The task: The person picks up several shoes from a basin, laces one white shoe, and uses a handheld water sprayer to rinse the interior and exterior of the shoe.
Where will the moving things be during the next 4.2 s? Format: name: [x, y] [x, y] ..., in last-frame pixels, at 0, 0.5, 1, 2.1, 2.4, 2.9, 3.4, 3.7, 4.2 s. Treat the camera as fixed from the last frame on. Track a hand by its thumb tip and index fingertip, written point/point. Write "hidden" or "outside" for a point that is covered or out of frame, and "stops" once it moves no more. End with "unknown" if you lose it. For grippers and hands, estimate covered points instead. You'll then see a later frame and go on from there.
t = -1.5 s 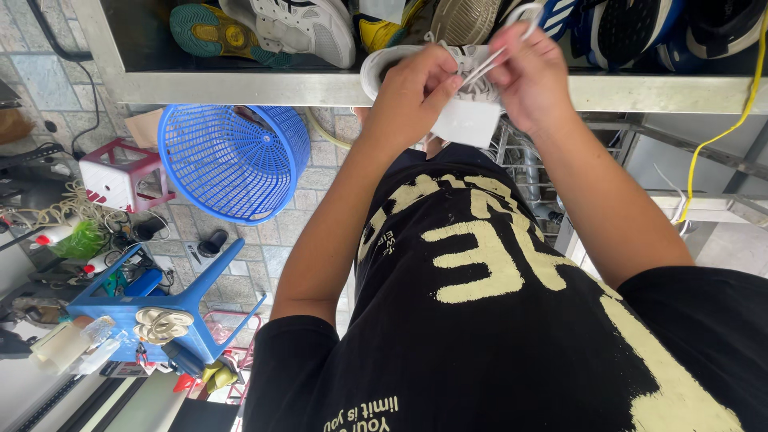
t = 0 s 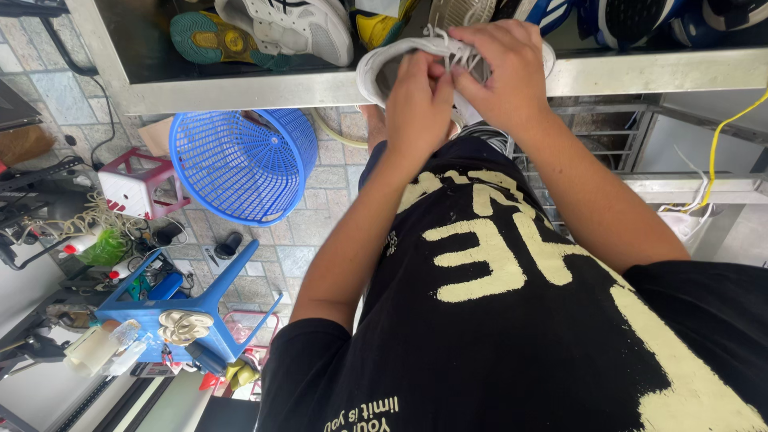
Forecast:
white sneaker: [451, 70] [459, 68] [451, 70] [437, 43] [428, 37] [429, 25] [441, 27] [439, 32] [439, 37]
white shoelace: [454, 53] [457, 49] [453, 45] [427, 26] [445, 36] [446, 36] [464, 13] [471, 31] [462, 30]
left hand: [448, 75]/[440, 66] [461, 117]/[444, 124] [452, 57]/[424, 27] [441, 81]/[430, 57] [443, 72]/[419, 69] [445, 91]/[441, 78] [424, 29]/[437, 10] [442, 33]/[429, 10] [435, 41]/[431, 19]
right hand: [461, 71]/[458, 36] [464, 46]/[464, 33] [452, 54]/[455, 40] [455, 48]/[455, 42] [492, 3]/[486, 5] [454, 48]/[458, 31] [566, 23]/[580, 9] [552, 35]/[601, 8] [465, 59]/[465, 46]

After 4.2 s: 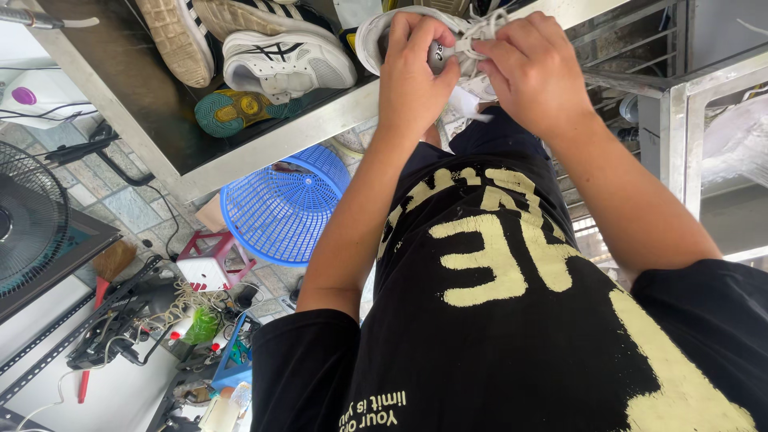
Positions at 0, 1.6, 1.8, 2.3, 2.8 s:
white shoelace: [480, 38] [485, 56] [486, 57] [483, 54] [480, 50]
left hand: [456, 59]/[446, 42] [457, 53]/[429, 37] [462, 57]/[432, 47] [462, 70]/[444, 54] [454, 68]/[441, 50]
right hand: [491, 63]/[487, 52] [474, 34]/[463, 29] [475, 37]/[471, 25] unknown

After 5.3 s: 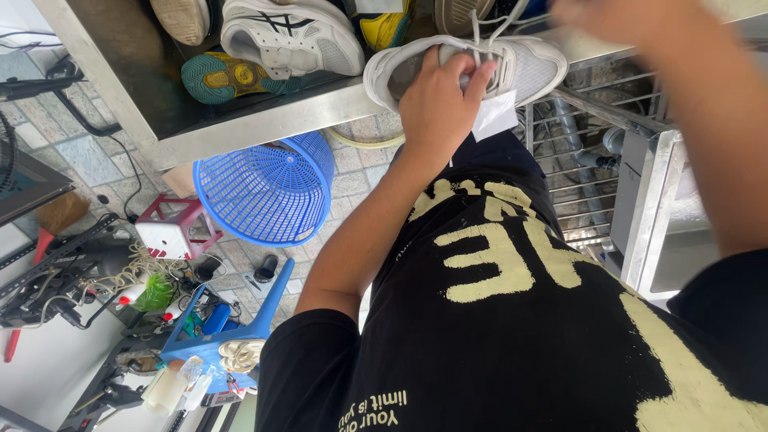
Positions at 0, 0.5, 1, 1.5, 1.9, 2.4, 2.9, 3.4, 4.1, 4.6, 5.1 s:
white sneaker: [468, 70] [461, 59] [459, 54] [456, 67] [458, 66] [458, 52] [457, 71] [466, 71] [472, 50] [460, 51] [461, 44]
white shoelace: hidden [477, 38] [497, 94] [524, 123] [591, 122] [485, 33] [471, 60] [470, 67] [494, 37] [454, 118] [465, 63]
left hand: [487, 71]/[472, 76] [467, 108]/[477, 83] [457, 69]/[451, 37] [460, 75]/[454, 48] [475, 64]/[465, 51] [490, 83]/[478, 59] [484, 110]/[464, 114] [465, 87]/[450, 93] [497, 36]/[465, 45] [426, 151]/[413, 155] [449, 85]/[436, 52]

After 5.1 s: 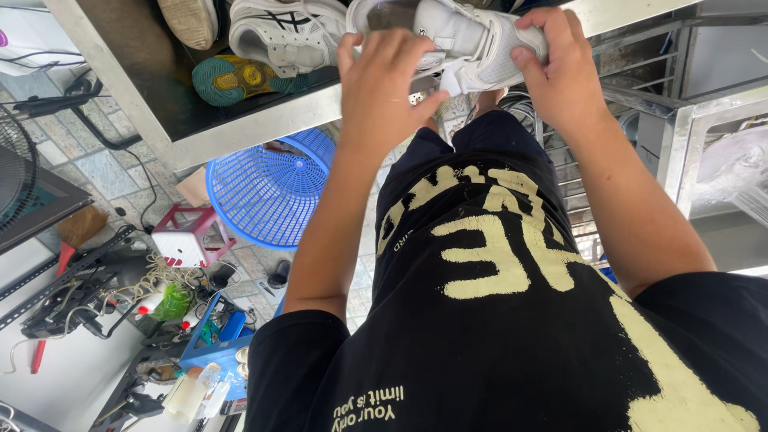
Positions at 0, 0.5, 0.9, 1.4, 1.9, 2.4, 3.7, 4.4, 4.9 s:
white sneaker: [450, 42] [445, 52] [449, 65] [430, 69] [442, 68] [447, 70] [495, 85] [491, 81] [499, 77]
white shoelace: [454, 60] [461, 70] [475, 72] [475, 61] [466, 73] [474, 74] [562, 82] [601, 71] [537, 49]
left hand: [439, 82]/[423, 50] [446, 67]/[433, 69] [448, 80]/[440, 65] [478, 94]/[467, 82] [453, 110]/[443, 69] [467, 121]/[464, 49] [494, 134]/[499, 82] [478, 120]/[496, 77] [494, 135]/[506, 77]
right hand: [521, 55]/[526, 29] [485, 75]/[481, 68] [504, 46]/[505, 49] [497, 40]/[499, 38] [475, 70]/[487, 71] [457, 90]/[484, 54] [596, 100]/[585, 46] [670, 53]/[663, 61] [532, 106]/[532, 79]

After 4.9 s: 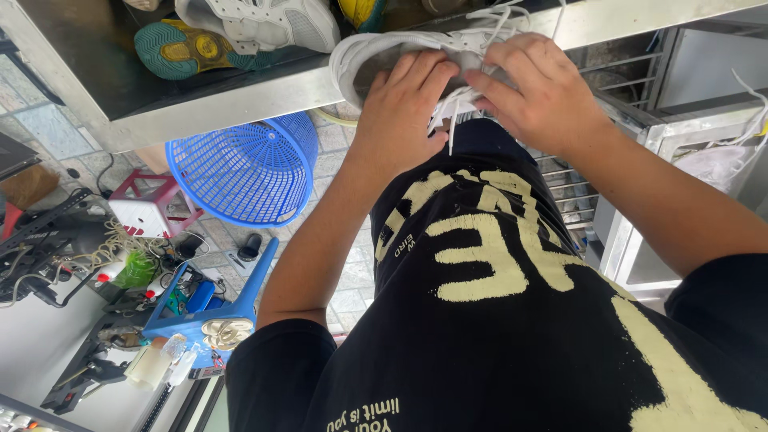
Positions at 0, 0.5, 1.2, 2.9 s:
white shoelace: [485, 42] [519, 55] [504, 37] hidden
left hand: [443, 130]/[454, 70] [454, 141]/[442, 86] [469, 107]/[457, 78] [462, 85]/[438, 27]
right hand: [479, 103]/[478, 75] [578, 45]/[571, 47] outside unknown

